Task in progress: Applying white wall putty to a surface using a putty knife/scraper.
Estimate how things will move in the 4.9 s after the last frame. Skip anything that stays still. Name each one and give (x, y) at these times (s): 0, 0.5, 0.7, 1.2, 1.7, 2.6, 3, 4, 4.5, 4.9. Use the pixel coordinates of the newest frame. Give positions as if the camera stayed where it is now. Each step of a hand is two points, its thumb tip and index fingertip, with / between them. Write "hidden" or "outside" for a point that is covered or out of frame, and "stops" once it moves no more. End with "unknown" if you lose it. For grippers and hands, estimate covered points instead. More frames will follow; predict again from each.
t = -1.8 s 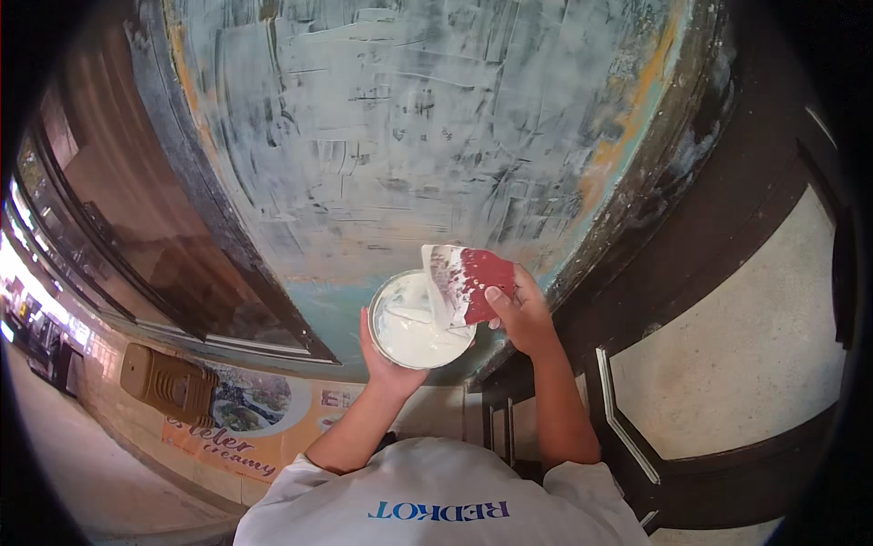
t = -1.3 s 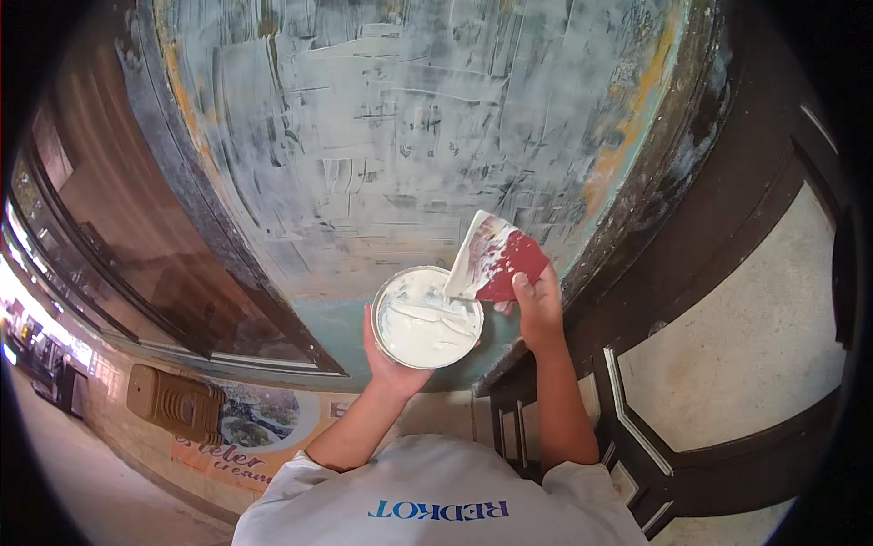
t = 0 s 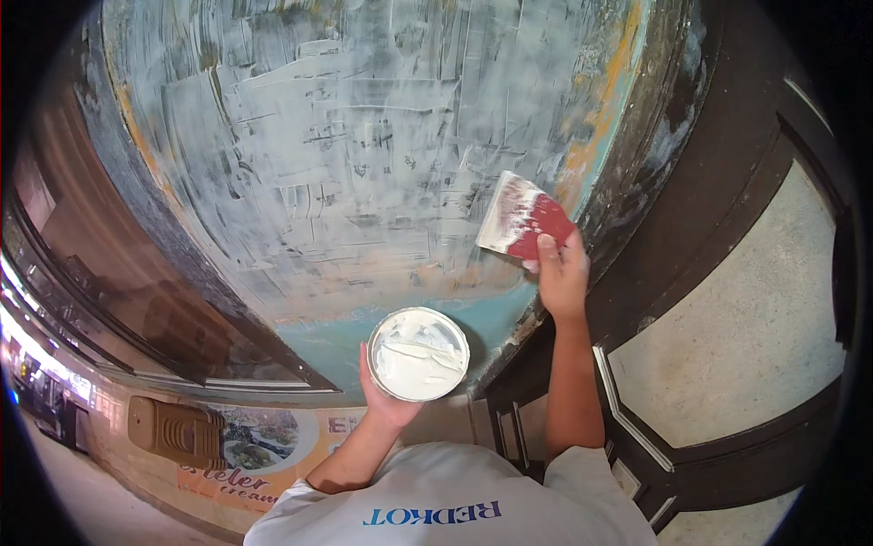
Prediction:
round container of white putty: (417, 354) (428, 349) (432, 347) (420, 354) (433, 381) (407, 346) (401, 336) (383, 310) (388, 312) (378, 307)
red putty scraper: (524, 220) (539, 242) (499, 289) (477, 319) (515, 304) (448, 328) (479, 293) (405, 236) (392, 228) (426, 255)
right hand: (541, 229)/(538, 218) (562, 258)/(554, 243) (533, 279)/(519, 264) (498, 308)/(486, 306) (540, 311)/(533, 304) (480, 339)/(474, 331) (507, 315)/(506, 301) (414, 208)/(414, 190) (412, 209)/(413, 198) (421, 216)/(428, 209)

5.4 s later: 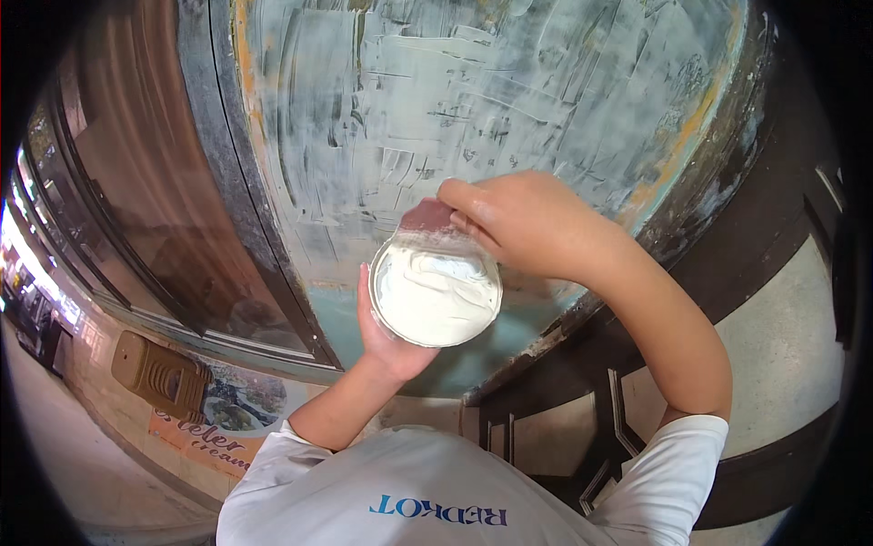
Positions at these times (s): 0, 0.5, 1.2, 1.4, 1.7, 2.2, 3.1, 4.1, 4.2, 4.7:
round container of white putty: (439, 289) (436, 290) (443, 292) (449, 300) hidden hidden (463, 317) (465, 335) (468, 337) (476, 346)
red putty scraper: (439, 229) (436, 261) (444, 270) (462, 272) (511, 243) (580, 216) (561, 204) (554, 235) (564, 236) (598, 259)
right hand: (463, 231)/(464, 217) (459, 250)/(458, 235) (470, 259)/(473, 246) (492, 275)/(491, 255) (539, 253)/(538, 235) (593, 227)/(598, 212) (582, 219)/(585, 205) (575, 252)/(578, 243) (578, 252)/(581, 243) (605, 274)/(606, 267)

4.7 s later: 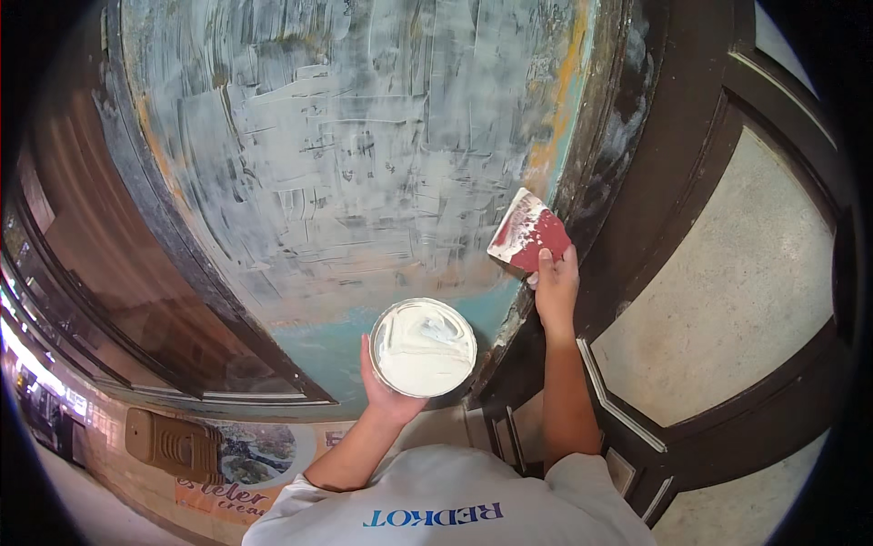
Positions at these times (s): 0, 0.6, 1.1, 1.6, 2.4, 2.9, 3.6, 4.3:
round container of white putty: (423, 348) (426, 346) (347, 338) (266, 324) (254, 340) (261, 347) (267, 346) (303, 334)
red putty scraper: (529, 233) (437, 314) (363, 290) (286, 247) (269, 233) (290, 232) (320, 207) (279, 318)
left hand: (364, 334)/(414, 312) (366, 332)/(414, 309) (290, 332)/(333, 302) (219, 323)/(253, 294) (213, 332)/(245, 310) (223, 339)/(254, 319) (225, 336)/(259, 316) (258, 321)/(294, 299)
right hand: (540, 246)/(542, 239) (447, 309)/(437, 289) (384, 284)/(378, 268) (298, 261)/(305, 247) (281, 239)/(294, 230) (295, 241)/(309, 231) (332, 219)/(343, 209) (288, 315)/(290, 306)

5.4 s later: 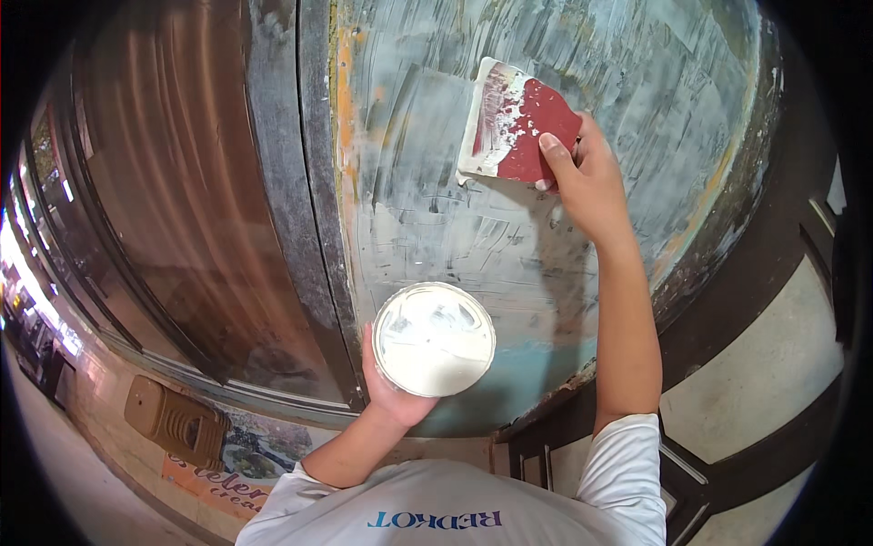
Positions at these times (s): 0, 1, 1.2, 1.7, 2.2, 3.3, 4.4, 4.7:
round container of white putty: (434, 339) (438, 343) (443, 338) (446, 326) (450, 327) (435, 337) (431, 347) (422, 353)
red putty scraper: (518, 126) (514, 205) (502, 279) (490, 316) (508, 246) (558, 62) (516, 130) (558, 163)
left hand: (365, 323)/(420, 298) (374, 324)/(428, 303) (379, 319)/(432, 298) (384, 308)/(439, 284) (383, 311)/(439, 286) (373, 320)/(425, 297) (373, 332)/(422, 309) (365, 335)/(414, 314)
right hand: (549, 134)/(550, 127) (580, 194)/(579, 179) (551, 265)/(539, 248) (519, 319)/(499, 299) (555, 247)/(552, 236) (588, 89)/(588, 87) (549, 163)/(547, 160) (572, 194)/(572, 192)

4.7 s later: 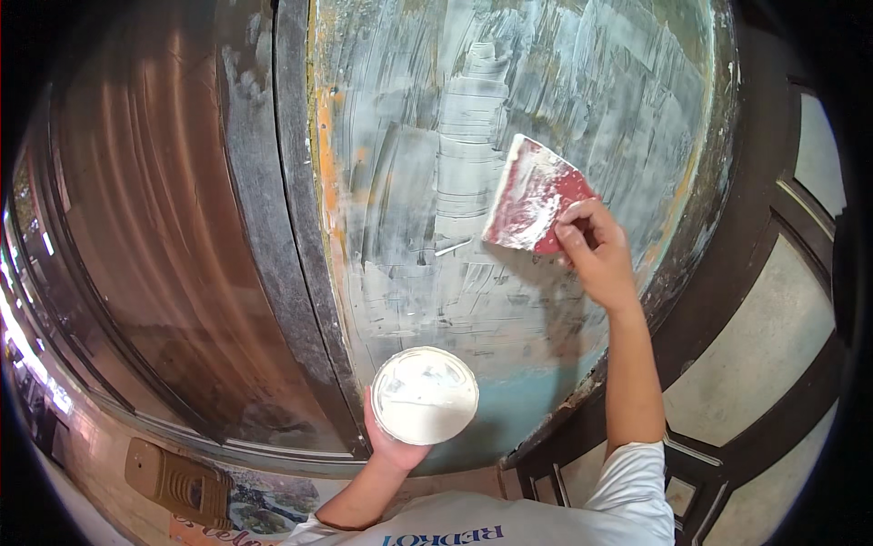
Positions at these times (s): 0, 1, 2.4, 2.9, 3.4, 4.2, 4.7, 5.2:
round container of white putty: (424, 396) (403, 413) (487, 400) (518, 396) (531, 383) (501, 317) (484, 344) (479, 366)
red putty scraper: (536, 199) (524, 265) (601, 254) (564, 355) (563, 361) (547, 117) (529, 107) (570, 129)
left hand: (366, 385)/(411, 359) (349, 396)/(395, 378) (435, 392)/(472, 367) (470, 392)/(503, 363) (481, 379)/(516, 349) (424, 323)/(474, 271) (407, 340)/(461, 300) (408, 354)/(463, 321)
right hand: (553, 227)/(553, 225) (543, 285)/(543, 284) (618, 275)/(615, 273) (582, 337)/(575, 331) (574, 345)/(562, 343) (570, 144)/(555, 135) (561, 124)/(548, 117) (588, 145)/(577, 140)

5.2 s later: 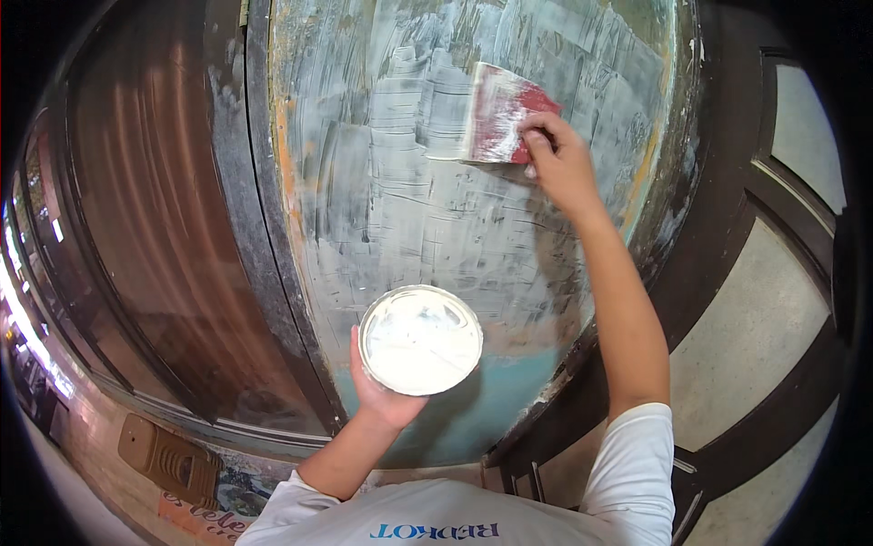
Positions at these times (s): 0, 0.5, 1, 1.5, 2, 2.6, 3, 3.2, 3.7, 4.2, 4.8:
round container of white putty: (420, 340) (423, 341) (425, 342) (427, 336) (428, 314) (446, 347) (456, 362) (450, 364) (444, 369) (439, 374) (430, 377)
red putty scraper: (507, 117) (505, 151) (426, 341) (458, 295) (467, 238) (487, 43) (491, 32) (475, 125) (541, 57) outside outside
right hand: (525, 131)/(516, 127) (549, 170)/(539, 147) (475, 319)/(457, 311) (483, 286)/(472, 283) (496, 215)/(484, 204) (494, 21)/(491, 0) (505, 4)/outside (483, 80)/(480, 68) (560, 33)/(560, 13) outside outside

